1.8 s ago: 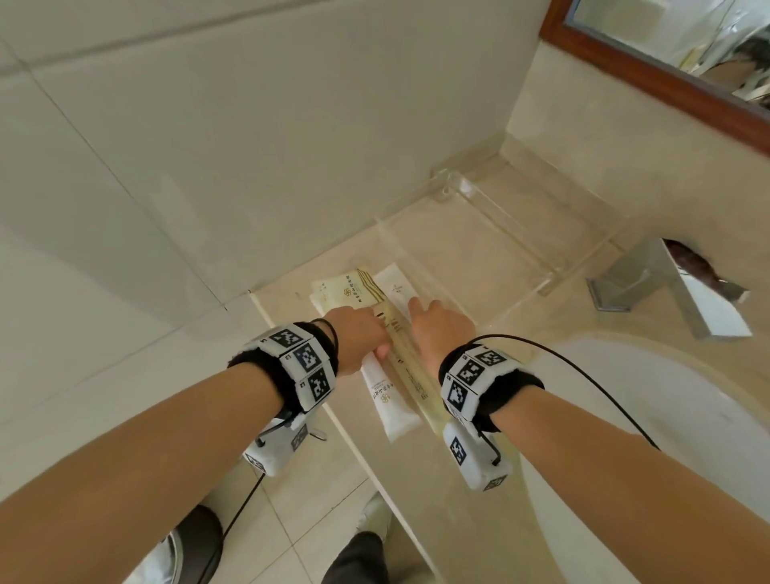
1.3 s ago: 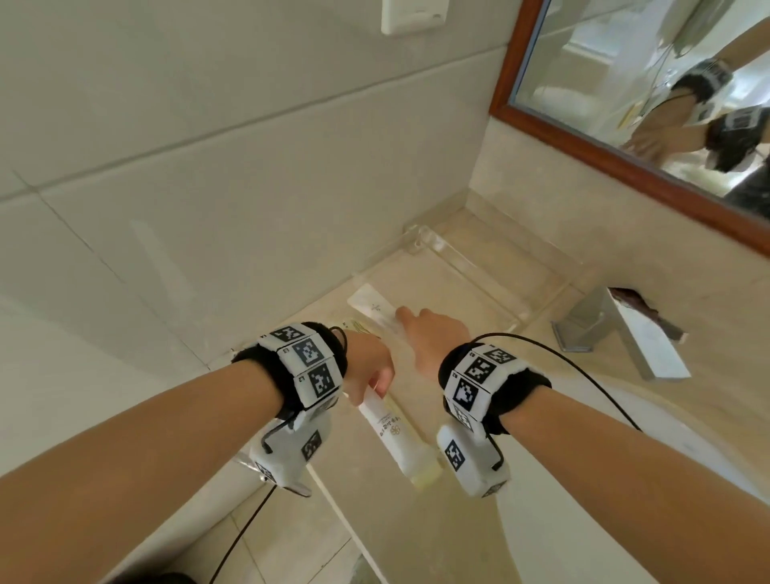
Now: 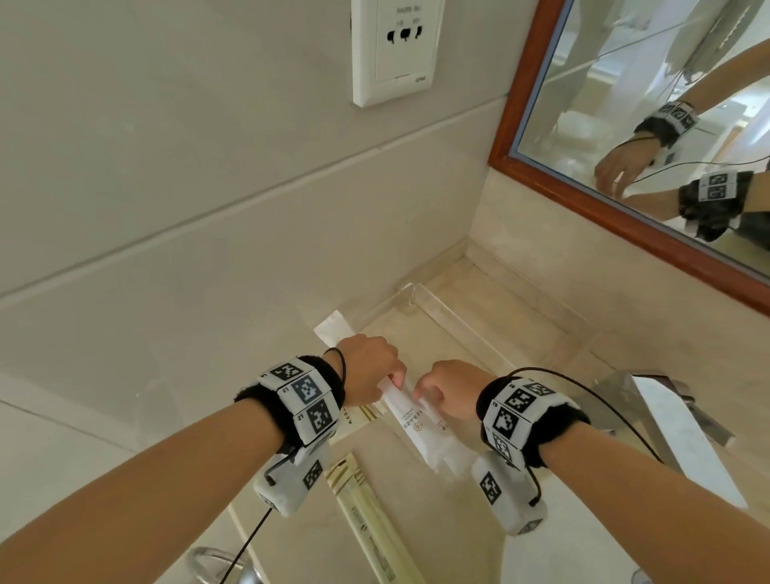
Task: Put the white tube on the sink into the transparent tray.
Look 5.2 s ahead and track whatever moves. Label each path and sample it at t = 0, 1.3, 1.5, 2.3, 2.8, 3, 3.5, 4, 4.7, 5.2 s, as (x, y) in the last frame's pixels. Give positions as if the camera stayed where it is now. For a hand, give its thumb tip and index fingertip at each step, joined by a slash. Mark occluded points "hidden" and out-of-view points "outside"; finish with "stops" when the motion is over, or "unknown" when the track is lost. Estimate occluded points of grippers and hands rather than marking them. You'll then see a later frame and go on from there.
long yellow package: (373, 530) (373, 530) (373, 530) (352, 517) (367, 489) (384, 435) (422, 355) (430, 385) stops
square yellow striped packet: (359, 418) (359, 418) (359, 418) (321, 439) (316, 458) (334, 426) (382, 328) (415, 340) (419, 329) (423, 333)
left hand: (383, 382)/(402, 381) (376, 402)/(395, 364) (349, 415)/(365, 376) (318, 467)/(317, 441) (311, 476)/(305, 426) (327, 439)/(324, 400) (369, 337)/(374, 315) (392, 328)/(419, 319) (408, 346)/(422, 322) (401, 347)/(416, 318)
right hand: (436, 394)/(411, 390) (434, 421)/(441, 416) (409, 423)/(396, 390) (374, 548)/(354, 477) (390, 522)/(380, 457) (404, 466)/(397, 404) (437, 389)/(428, 341) (448, 406)/(437, 385) (447, 401)/(428, 370) (458, 398)/(436, 370)

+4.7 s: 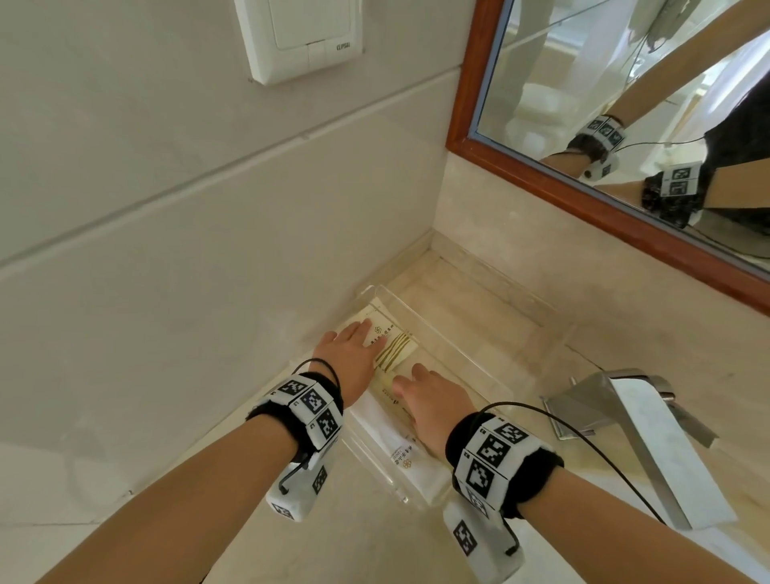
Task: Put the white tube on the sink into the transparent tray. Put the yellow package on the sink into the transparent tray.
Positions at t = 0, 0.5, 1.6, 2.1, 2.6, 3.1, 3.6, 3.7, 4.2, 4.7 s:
left hand: (371, 357)/(386, 327) (363, 360)/(379, 325) outside outside outside outside outside outside outside outside
right hand: (415, 418)/(394, 383) (427, 414)/(402, 384) outside outside outside outside outside outside outside outside

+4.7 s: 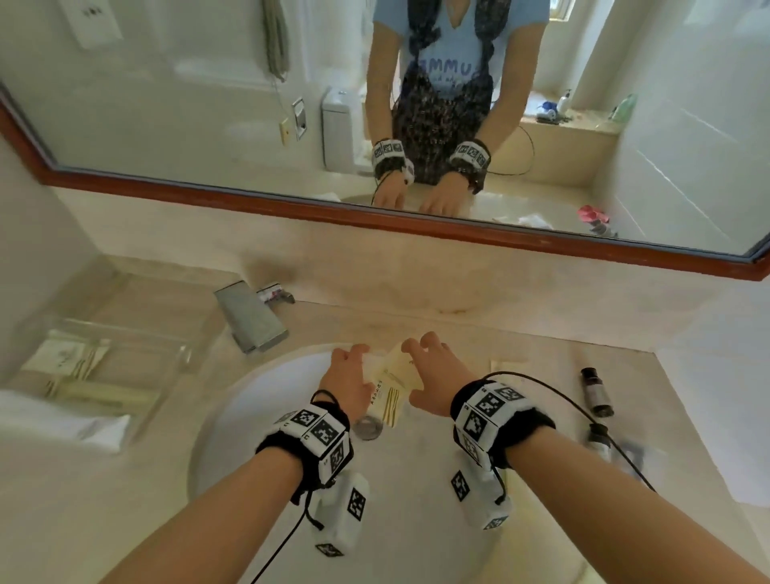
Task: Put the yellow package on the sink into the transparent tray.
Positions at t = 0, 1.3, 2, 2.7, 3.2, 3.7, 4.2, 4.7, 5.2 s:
square yellow striped packet: (383, 400) (44, 355) (61, 341) (60, 335) stops
square yellow striped packet: (403, 367) (78, 371) (79, 380) (39, 338) (47, 351) (54, 356) stops
left hand: (369, 380)/(366, 342) (30, 373)/(16, 342) (54, 356)/(64, 332) (8, 406)/(29, 386) (39, 385)/(54, 351) (18, 377)/(44, 342) (35, 396)/(48, 349) (37, 377)/(43, 339) (27, 372)/(33, 337)
right hand: (412, 392)/(404, 349) (91, 380)/(71, 356) (89, 383)/(72, 364) (27, 367)/(62, 385) (43, 379)/(41, 363) (52, 392)/(32, 379) (41, 389)/(34, 357) (47, 381)/(40, 353) (41, 381)/(43, 360)

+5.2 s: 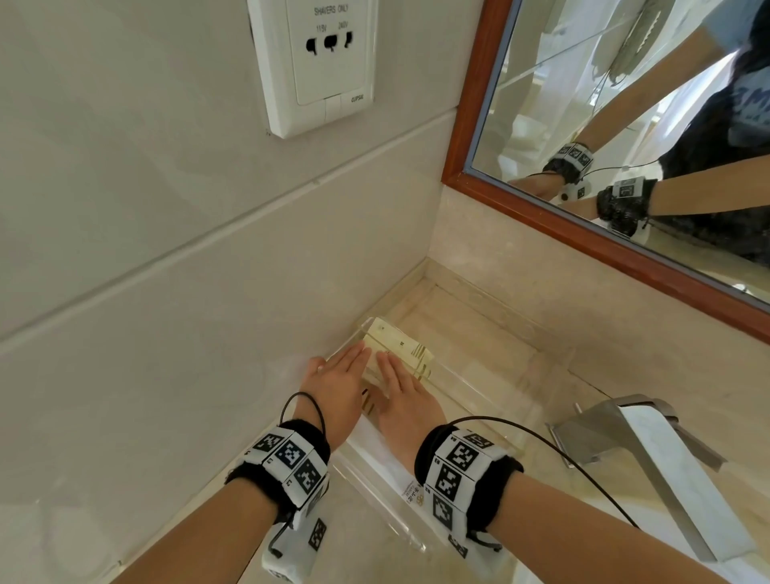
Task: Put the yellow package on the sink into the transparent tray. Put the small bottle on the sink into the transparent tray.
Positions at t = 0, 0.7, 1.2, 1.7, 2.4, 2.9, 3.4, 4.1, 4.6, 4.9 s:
square yellow striped packet: hidden hidden outside outside outside outside outside outside (541, 525) (429, 431)
small silver-blue packet: hidden hidden hidden hidden outside outside outside outside outside (508, 506)
left hand: (362, 380)/(371, 340) (358, 378)/(377, 347) (499, 401)/(519, 378) outside outside outside outside outside (553, 543)/(567, 518) (404, 474)/(434, 454)
right hand: (375, 400)/(371, 368) (396, 405)/(382, 382) (556, 430)/(537, 407) outside outside outside outside outside outside/(602, 546) (520, 524)/(491, 456)

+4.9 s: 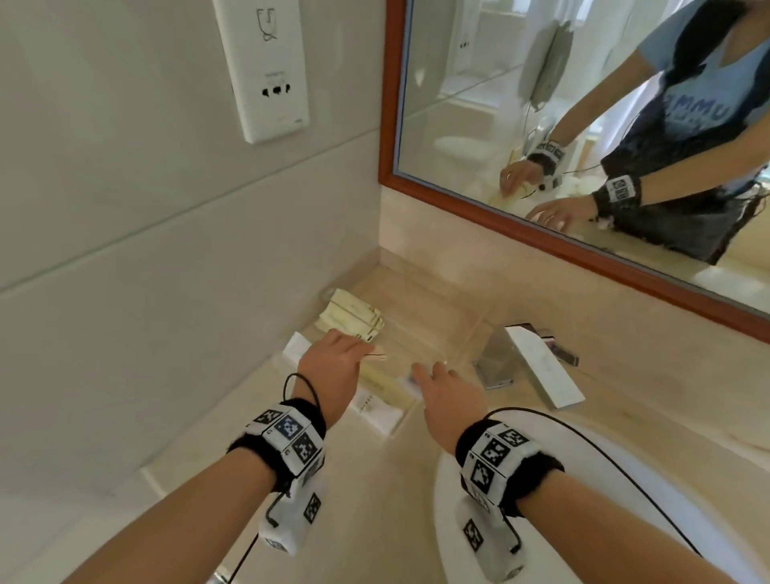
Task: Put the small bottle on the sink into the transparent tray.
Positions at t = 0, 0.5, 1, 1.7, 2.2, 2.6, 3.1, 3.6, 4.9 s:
square yellow striped packet: (372, 355) (340, 352) (340, 341) (339, 322) stops
small silver-blue packet: (416, 382) (375, 344) (371, 338) (381, 342) (379, 344) (389, 344) (389, 344) hidden hidden
left hand: (351, 379)/(371, 362) (325, 379)/(336, 355) (324, 371)/(341, 353) (337, 361)/(353, 337) (350, 358)/(359, 350) (340, 360)/(353, 336) (336, 357)/(352, 326) (328, 335)/(350, 311) (321, 328)/(338, 303)
right hand: (433, 406)/(414, 365) (391, 372)/(378, 349) (393, 387)/(385, 361) (400, 380)/(403, 371) (394, 369)/(389, 360) (383, 364)/(367, 326) (377, 360)/(369, 313) (371, 354)/(359, 321) (368, 349)/(356, 309)

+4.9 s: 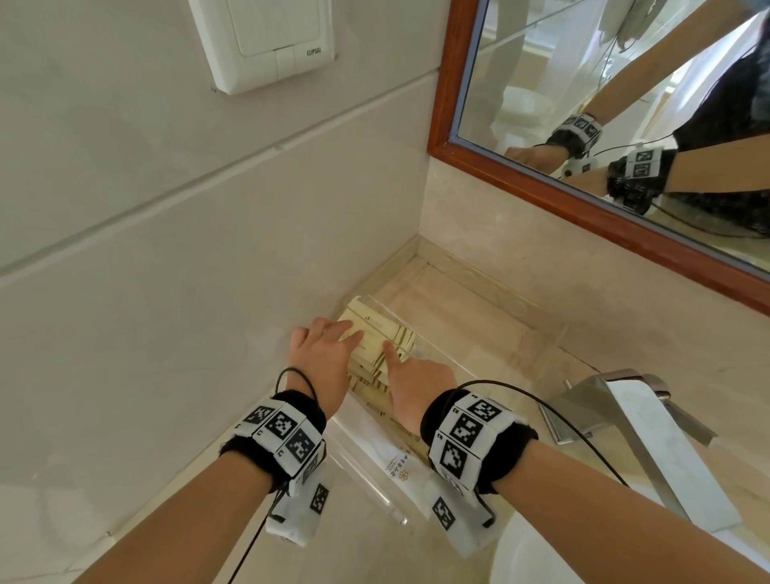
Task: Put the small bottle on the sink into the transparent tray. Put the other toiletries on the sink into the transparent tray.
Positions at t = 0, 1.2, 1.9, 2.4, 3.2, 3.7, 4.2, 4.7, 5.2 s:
small round white soap: hidden hidden hidden outside outside outside outside (518, 522) (346, 374)
long yellow package: hidden hidden hidden outside outside outside outside outside (393, 414)
left hand: (343, 354)/(365, 319) (640, 481)/(658, 440) outside outside outside outside outside (489, 537)/(502, 487) (355, 387)/(351, 342)
right hand: (404, 387)/(389, 329) (762, 551)/(719, 530) unknown

